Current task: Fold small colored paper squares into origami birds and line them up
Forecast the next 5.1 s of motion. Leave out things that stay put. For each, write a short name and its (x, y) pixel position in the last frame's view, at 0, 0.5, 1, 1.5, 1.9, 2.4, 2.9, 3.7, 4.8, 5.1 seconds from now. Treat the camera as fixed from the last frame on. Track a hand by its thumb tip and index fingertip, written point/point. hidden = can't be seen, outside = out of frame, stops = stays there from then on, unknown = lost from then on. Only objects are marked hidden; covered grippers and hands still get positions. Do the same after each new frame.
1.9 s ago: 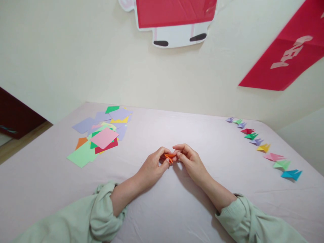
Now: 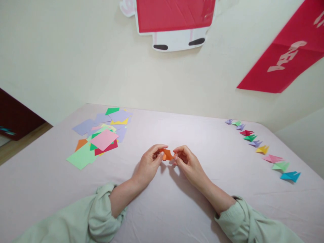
orange origami paper: (168, 155) (172, 157) (174, 157) (175, 156) (172, 155) (167, 159) (170, 155) (171, 151) stops
left hand: (164, 153)/(168, 148) (165, 156)/(171, 151) (166, 159)/(174, 153) (165, 160)/(173, 155) (166, 159)/(169, 158) (159, 157)/(167, 157) (161, 159)/(169, 157) (163, 156)/(168, 155) (170, 159)/(170, 158) (168, 158)/(169, 157)
right hand: (175, 157)/(174, 153) (174, 158)/(175, 161) (174, 157)/(174, 160) (174, 156)/(171, 156) (173, 159)/(167, 153) (177, 159)/(169, 156) (179, 156)/(175, 154) (178, 156)/(176, 156) (173, 157)/(172, 147) (172, 158)/(172, 161)

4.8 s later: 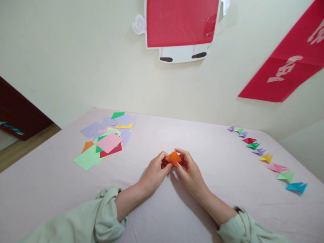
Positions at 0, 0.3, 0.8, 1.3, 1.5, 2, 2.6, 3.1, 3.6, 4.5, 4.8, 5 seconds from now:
orange origami paper: (174, 159) (173, 157) (173, 157) (173, 159) (174, 159) (173, 162) (174, 164) (173, 167) stops
left hand: (173, 163)/(172, 163) (171, 163)/(172, 162) (173, 163)/(172, 162) (172, 164)/(172, 166) (172, 164)/(171, 169) (172, 163)/(173, 164) (172, 163)/(172, 171) (172, 164)/(173, 167) stops
right hand: (175, 162)/(175, 151) (175, 163)/(174, 165) (175, 163)/(176, 167) (176, 164)/(178, 169) (176, 164)/(175, 166) (176, 165)/(173, 167) (176, 165)/(173, 167) (175, 165)/(174, 169) (175, 166)/(175, 171) (174, 164)/(175, 169) stops

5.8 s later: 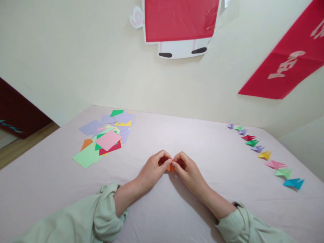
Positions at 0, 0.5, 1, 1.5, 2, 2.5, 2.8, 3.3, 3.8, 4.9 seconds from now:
orange origami paper: (171, 166) (170, 164) (171, 162) (173, 159) (173, 160) (173, 160) (172, 165) (176, 164) (172, 163) (175, 166)
left hand: (172, 160)/(172, 163) (172, 159)/(171, 162) (171, 158)/(170, 162) (172, 158)/(169, 162) (173, 160)/(170, 164) (173, 160)/(171, 164) (171, 161)/(171, 165) (172, 161)/(171, 165) (171, 158)/(170, 163) (173, 174)/(175, 171)
right hand: (173, 162)/(174, 166) (173, 161)/(174, 166) (173, 163)/(175, 169) (177, 157)/(179, 164) (176, 156)/(178, 163) (176, 157)/(177, 163) (173, 161)/(174, 168) (179, 155)/(181, 164) (176, 160)/(179, 168) (179, 162)/(184, 170)

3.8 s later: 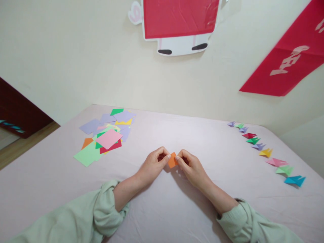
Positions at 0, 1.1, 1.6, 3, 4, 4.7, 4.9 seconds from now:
left hand: (171, 156)/(170, 160) (173, 171)/(175, 169) (172, 167)/(174, 168) (170, 181)/(174, 172) (170, 184)/(174, 175) (170, 185)/(174, 171) (170, 185)/(174, 171)
right hand: (176, 157)/(179, 165) (180, 159)/(184, 168) (183, 164)/(179, 164) (178, 160)/(177, 162) stops

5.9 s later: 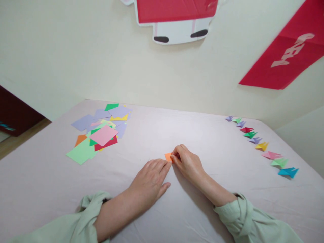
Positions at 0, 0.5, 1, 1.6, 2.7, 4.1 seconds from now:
left hand: (168, 183)/(171, 167) (169, 182)/(170, 167) (169, 182)/(170, 166) (163, 173)/(169, 170) (163, 170)/(172, 162) (160, 164)/(171, 159)
right hand: (174, 156)/(174, 158) (174, 155)/(174, 157) (180, 159)/(173, 159) (178, 171)/(170, 162) (178, 169)/(168, 163) (178, 168)/(168, 164)

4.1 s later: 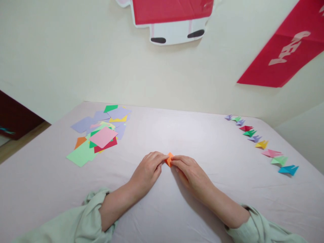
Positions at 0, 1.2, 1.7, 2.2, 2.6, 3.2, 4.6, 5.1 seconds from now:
left hand: (160, 164)/(171, 160) (164, 164)/(170, 165) (166, 166)/(169, 167) (168, 162)/(168, 164) stops
right hand: (178, 168)/(168, 164) (179, 168)/(171, 168) (179, 168)/(171, 169) (179, 170)/(172, 170) (180, 171)/(171, 168) (178, 174)/(172, 172) (182, 174)/(175, 175) (177, 172)/(170, 170)

